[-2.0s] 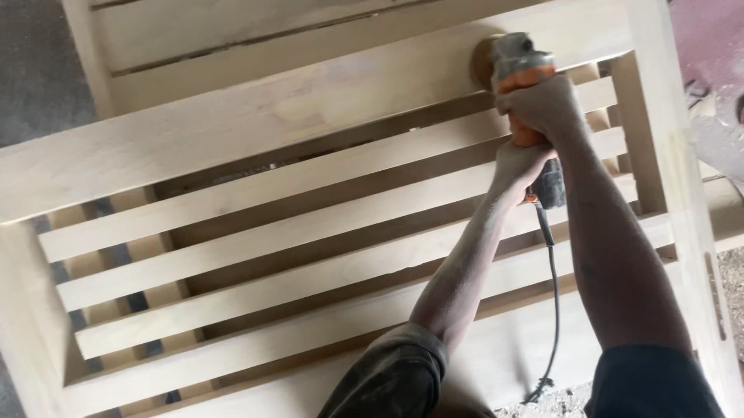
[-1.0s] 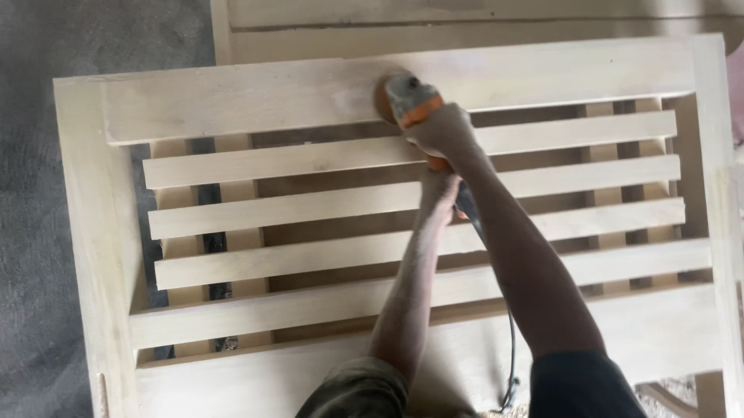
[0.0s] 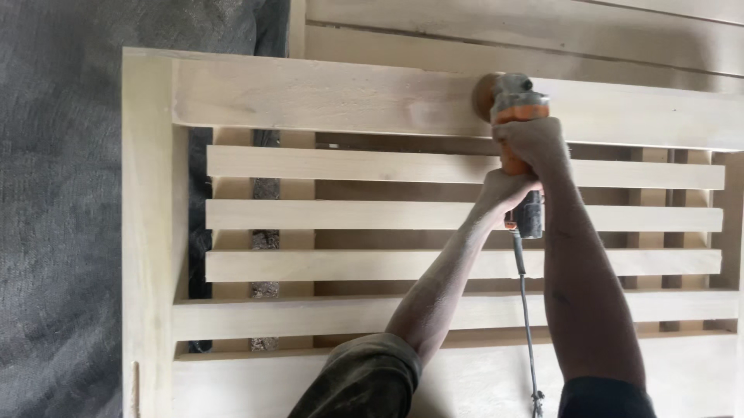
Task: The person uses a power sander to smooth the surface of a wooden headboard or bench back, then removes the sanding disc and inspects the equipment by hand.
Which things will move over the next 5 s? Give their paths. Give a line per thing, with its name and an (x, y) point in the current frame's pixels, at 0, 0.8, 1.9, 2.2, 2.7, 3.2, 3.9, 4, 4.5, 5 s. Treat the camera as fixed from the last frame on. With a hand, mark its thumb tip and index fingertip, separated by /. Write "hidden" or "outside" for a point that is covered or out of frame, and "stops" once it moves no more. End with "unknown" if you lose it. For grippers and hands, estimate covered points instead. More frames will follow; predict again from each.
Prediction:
orange and black corded power sander: (520, 151) (496, 151) (434, 128) (528, 141) (567, 148) (388, 123) (565, 144) (581, 146) (519, 142) (407, 128)
left hand: (544, 187)/(536, 185) (532, 179)/(518, 182) (472, 152)/(463, 154) (558, 170)/(544, 165) (589, 180)/(576, 177) (428, 147)/(423, 157) (595, 177)/(579, 173) (608, 180)/(596, 177) (538, 177)/(531, 174) (440, 157)/(433, 161)
right hand: (497, 135)/(514, 131) (471, 142)/(489, 137) (418, 120)/(433, 113) (505, 128)/(520, 121) (543, 131)/(556, 127) (374, 120)/(389, 109) (545, 132)/(558, 128) (561, 131)/(575, 129) (498, 125)/(517, 118) (389, 121)/(409, 112)

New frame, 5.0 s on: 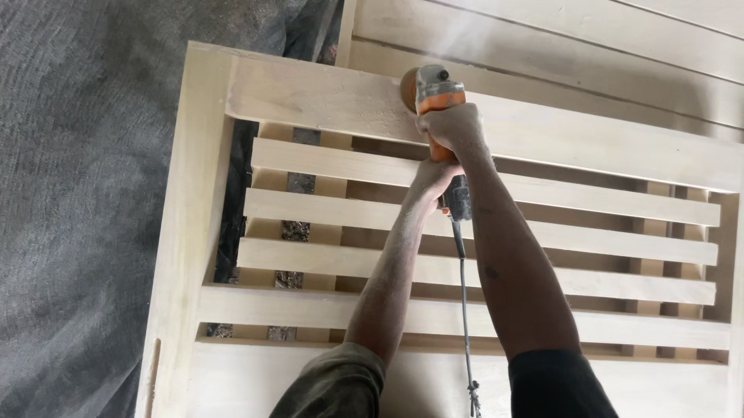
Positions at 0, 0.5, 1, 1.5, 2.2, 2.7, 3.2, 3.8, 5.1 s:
orange and black corded power sander: (443, 139) (559, 178) (574, 176) (479, 166) (536, 199) (573, 186) (464, 136) (376, 138) (330, 114)
left hand: (474, 169)/(463, 173) (579, 213)/(569, 210) (592, 212)/(584, 210) (499, 197)/(493, 196) (558, 239)/(544, 236) outside (296, 241)/(310, 270) (361, 185)/(359, 176) (358, 151)/(362, 149)
right hand: (428, 131)/(445, 125) (543, 161)/(556, 160) (556, 160)/(573, 160) (458, 150)/(475, 146) (519, 187)/(528, 180) (571, 165)/(560, 152) (455, 107)/(455, 90) (355, 130)/(369, 123) (313, 109)/(330, 105)

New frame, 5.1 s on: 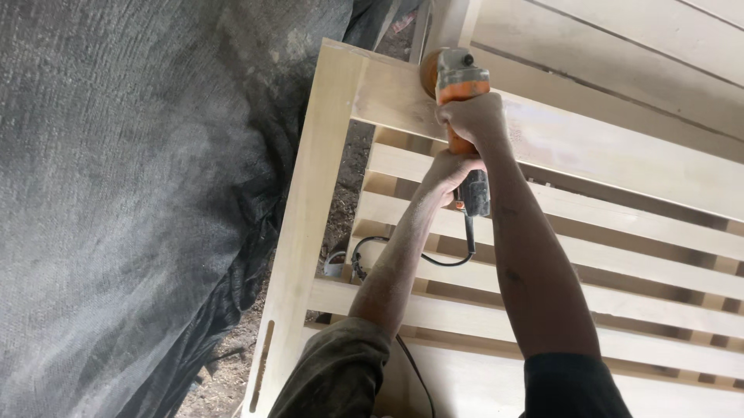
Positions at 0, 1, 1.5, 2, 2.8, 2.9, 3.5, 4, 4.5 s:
orange and black corded power sander: (463, 128) (498, 163) (579, 193) (509, 152) (495, 151) (511, 166) (645, 211) (581, 179) (490, 156)
left hand: (491, 171)/(485, 166) (523, 198)/(514, 193) (590, 239)/(582, 235) (533, 197)/(523, 193) (524, 200)/(514, 197) (539, 202)/(526, 201) (655, 249)/(644, 244) (597, 223)/(586, 219) (512, 192)/(502, 191)
right hand: (449, 121)/(461, 117) (483, 145)/(495, 141) (559, 178)/(569, 174) (492, 141)/(503, 136) (484, 140)/(495, 139) (497, 152)/(509, 150) (632, 194)/(641, 194) (565, 169)/(582, 162) (470, 145)/(482, 137)

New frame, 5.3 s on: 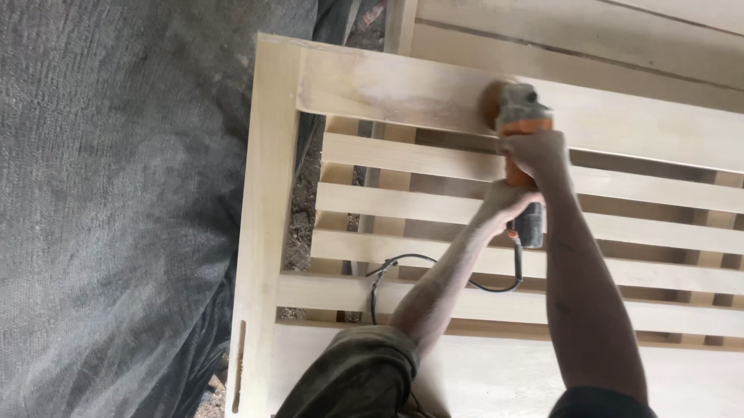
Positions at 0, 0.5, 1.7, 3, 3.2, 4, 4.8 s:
orange and black corded power sander: (523, 160) (474, 158) (467, 160) (454, 157) (440, 155) (554, 187) (599, 199)
left hand: (543, 200)/(534, 195) (501, 192)/(493, 192) (487, 197)/(480, 194) (479, 193)/(471, 191) (469, 185)/(460, 185) (579, 221)/(564, 223) (613, 232)/(601, 228)
right hand: (501, 145)/(515, 140) (452, 145)/(466, 138) (444, 146)/(459, 138) (436, 148)/(452, 142) (425, 152)/(445, 145) (541, 180)/(553, 180) (587, 183)/(596, 179)

